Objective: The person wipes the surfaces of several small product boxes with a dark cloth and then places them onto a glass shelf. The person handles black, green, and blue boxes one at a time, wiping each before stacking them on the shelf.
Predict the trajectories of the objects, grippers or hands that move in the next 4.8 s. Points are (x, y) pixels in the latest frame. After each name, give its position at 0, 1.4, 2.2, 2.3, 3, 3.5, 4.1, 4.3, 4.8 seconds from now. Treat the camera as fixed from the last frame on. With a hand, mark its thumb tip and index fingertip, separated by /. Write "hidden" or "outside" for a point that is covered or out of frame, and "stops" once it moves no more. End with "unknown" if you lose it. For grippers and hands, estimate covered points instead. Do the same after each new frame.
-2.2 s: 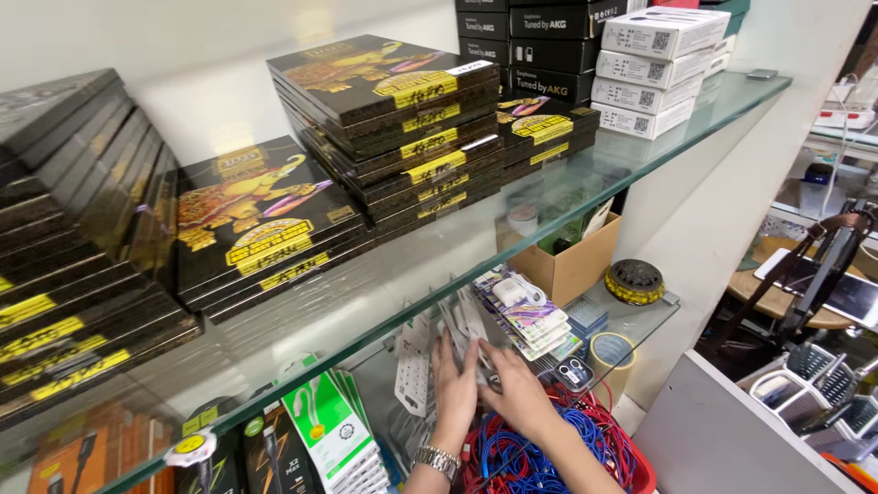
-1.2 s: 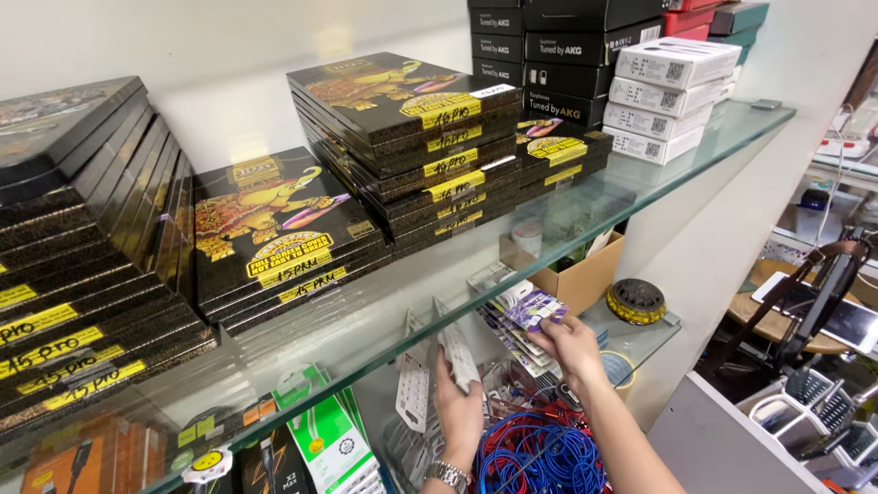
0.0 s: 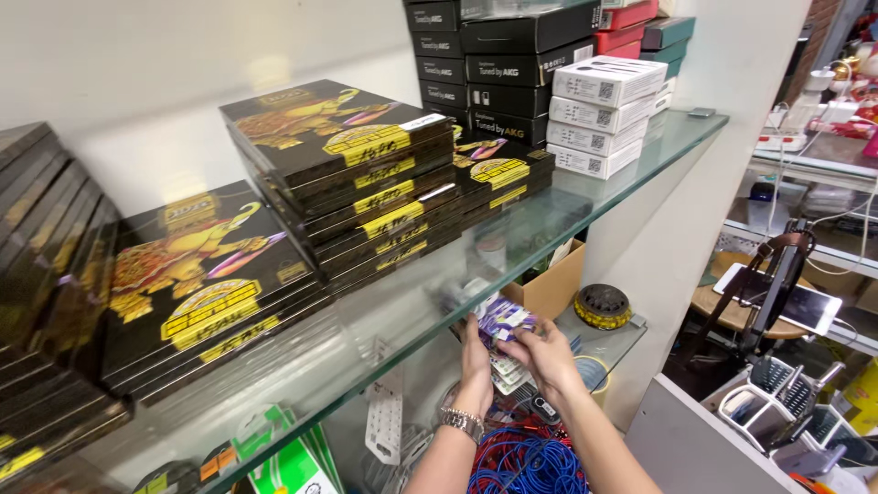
purple and white blister packs: (494, 310) (492, 334) stops
orange and white blister packs: (384, 419) (434, 391) (490, 293) (487, 291) (484, 303) stops
stack of green and white cable boxes: (285, 460) (285, 460) (285, 460) (285, 460) (285, 460) (285, 460) (285, 460) (285, 460) outside
left hand: (470, 318)/(479, 313) (411, 363)/(401, 363) (488, 307)/(464, 301) (484, 306)/(462, 301) (482, 368)/(467, 350) outside outside outside outside
right hand: (522, 330)/(528, 315) (464, 400)/(459, 374) (521, 303)/(531, 295) (531, 300)/(541, 294) (558, 365)/(554, 357) outside outside outside outside

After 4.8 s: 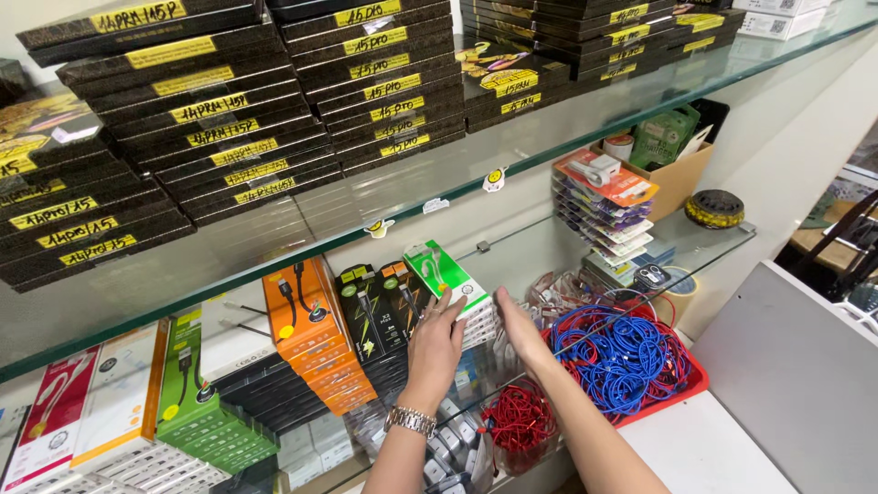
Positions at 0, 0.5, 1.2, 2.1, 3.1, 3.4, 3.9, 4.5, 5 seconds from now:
small bunch of green and white cable boxes: outside outside outside outside outside outside (579, 338) (442, 249) (443, 245)
stack of green and white cable boxes: (453, 291) (458, 295) (458, 295) (458, 295) (458, 295) (458, 295) (458, 295) (458, 295) (468, 315)
left hand: (464, 320)/(464, 300) (508, 328)/(504, 308) outside outside outside (729, 440)/(729, 428) (527, 316)/(532, 300) (423, 257)/(435, 252) (429, 251)/(424, 242)
right hand: (499, 294)/(485, 302) (524, 301)/(514, 298) outside/(778, 474) outside outside outside/(751, 469) (575, 322)/(553, 311) (463, 251)/(448, 260) (475, 259)/(450, 275)

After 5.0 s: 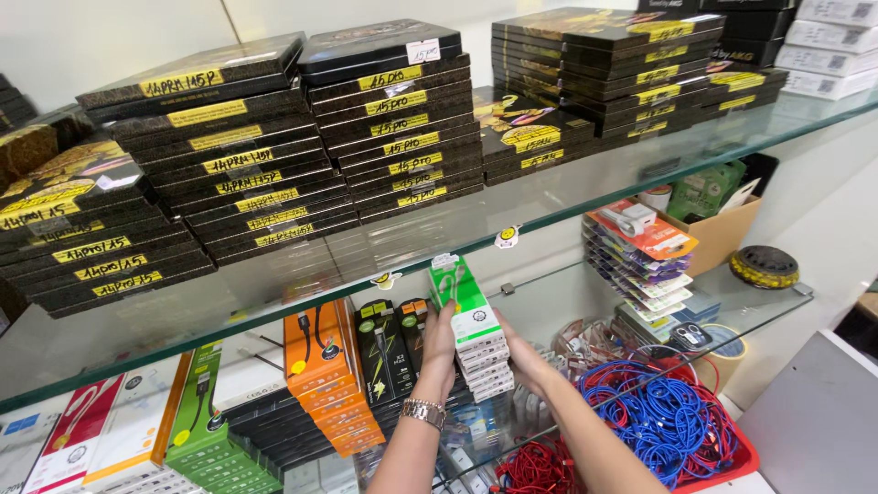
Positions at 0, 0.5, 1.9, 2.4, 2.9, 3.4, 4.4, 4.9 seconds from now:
left hand: (449, 301)/(445, 290) (448, 302)/(452, 292) (427, 304)/(461, 294) (452, 296)/(473, 300) (452, 304)/(478, 304) (451, 309)/(478, 307) (465, 346)/(432, 333) (649, 489)/(658, 480)
right hand: (497, 312)/(470, 325) (499, 305)/(475, 313) (502, 310)/(480, 309) (504, 300)/(475, 311) (501, 306)/(476, 312) (497, 306)/(472, 316) (559, 340)/(533, 334) outside/(669, 473)

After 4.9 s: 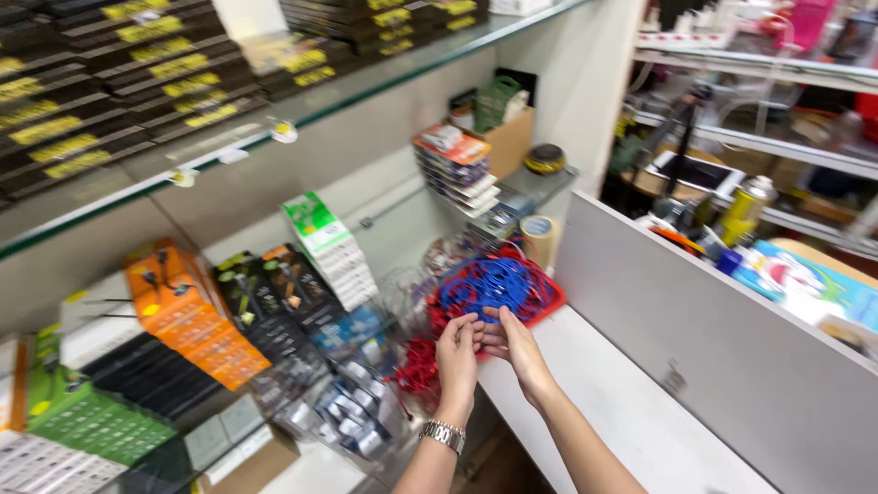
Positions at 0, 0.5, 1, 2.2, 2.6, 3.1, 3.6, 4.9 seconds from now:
dark gray cloth: hidden outside outside outside outside outside (736, 416) outside
blue cable box: hidden outside outside outside outside outside (712, 490) (706, 491)
left hand: (467, 322)/(476, 316) (616, 414)/(629, 412) outside outside outside (689, 483)/(671, 479) (693, 455)/(681, 443) (696, 478)/outside
right hand: (506, 308)/(483, 310) (666, 422)/(641, 412) outside outside outside outside (721, 458)/(748, 431) outside

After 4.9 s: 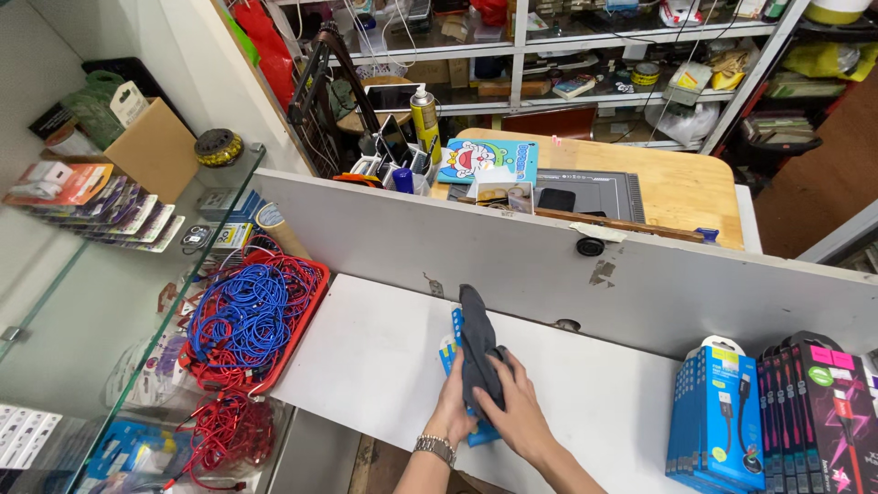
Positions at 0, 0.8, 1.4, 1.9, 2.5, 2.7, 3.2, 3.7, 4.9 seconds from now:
dark gray cloth: (479, 350) (538, 344) (510, 371) (498, 334) (518, 359) (543, 347) (535, 353) (508, 385) (546, 329)
blue cable box: (462, 360) (444, 361) (414, 391) (414, 391) (414, 391) (414, 391) (414, 391) hidden hidden
blue cable box: (450, 360) (450, 360) (449, 365) (474, 340) (491, 405) (537, 460) (426, 421) (393, 362) (415, 418)
blue cable box: hidden hidden hidden (472, 401) (472, 401) (472, 401) (472, 401) (472, 401) (507, 356)
left hand: (458, 352)/(490, 361) (448, 375)/(450, 364) (461, 379)/(447, 372) (471, 337)/(486, 340) (456, 335)/(462, 328) (495, 361)/(489, 353) (421, 353)/(404, 335) (448, 372)/(440, 362) (502, 377)/(505, 350)
right hand: (479, 398)/(494, 362) (527, 340)/(546, 329) (498, 375)/(517, 368) (489, 345)/(504, 325) (530, 400)/(528, 369) (533, 350)/(541, 335) (527, 340)/(541, 335) (504, 375)/(516, 372) (537, 324)/(554, 312)

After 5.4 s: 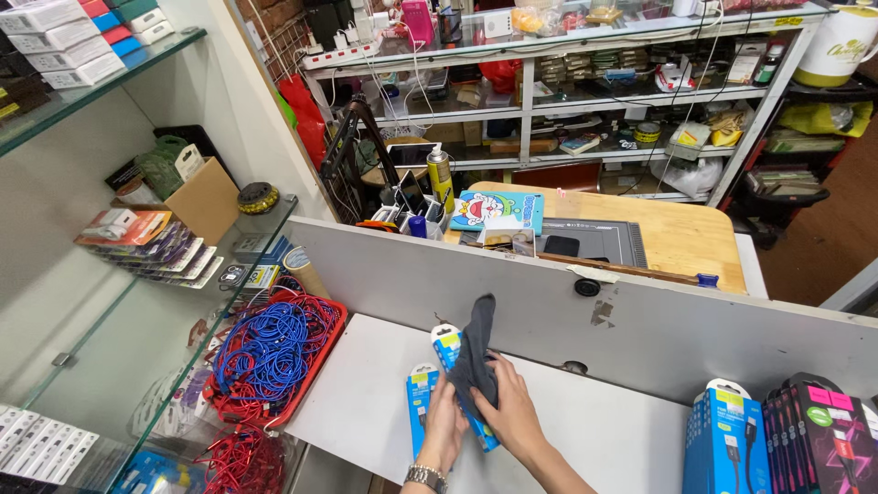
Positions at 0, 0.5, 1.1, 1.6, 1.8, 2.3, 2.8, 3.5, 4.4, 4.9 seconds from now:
dark gray cloth: (475, 357) (540, 393) stops
blue cable box: (460, 384) (439, 398) (430, 402) (441, 380) (447, 383) (431, 368) (284, 405) (38, 382) (32, 375) (16, 389)
left hand: (456, 377)/(461, 363) (431, 390)/(420, 374) (428, 400)/(424, 399) (439, 402)/(422, 356) (450, 409)/(435, 370) (426, 371)/(422, 372) (282, 387)/(292, 376) (84, 425)/(109, 415) (117, 387)/(143, 376) (262, 326)/(281, 321)
right hand: (475, 391)/(490, 364) (482, 404)/(490, 387) (437, 415)/(454, 408) (451, 408)/(462, 366) (461, 410)/(470, 369) (447, 366)/(445, 356) (316, 403)/(312, 386) (95, 368)/(105, 371) (80, 363)/(104, 337) (279, 308)/(279, 305)

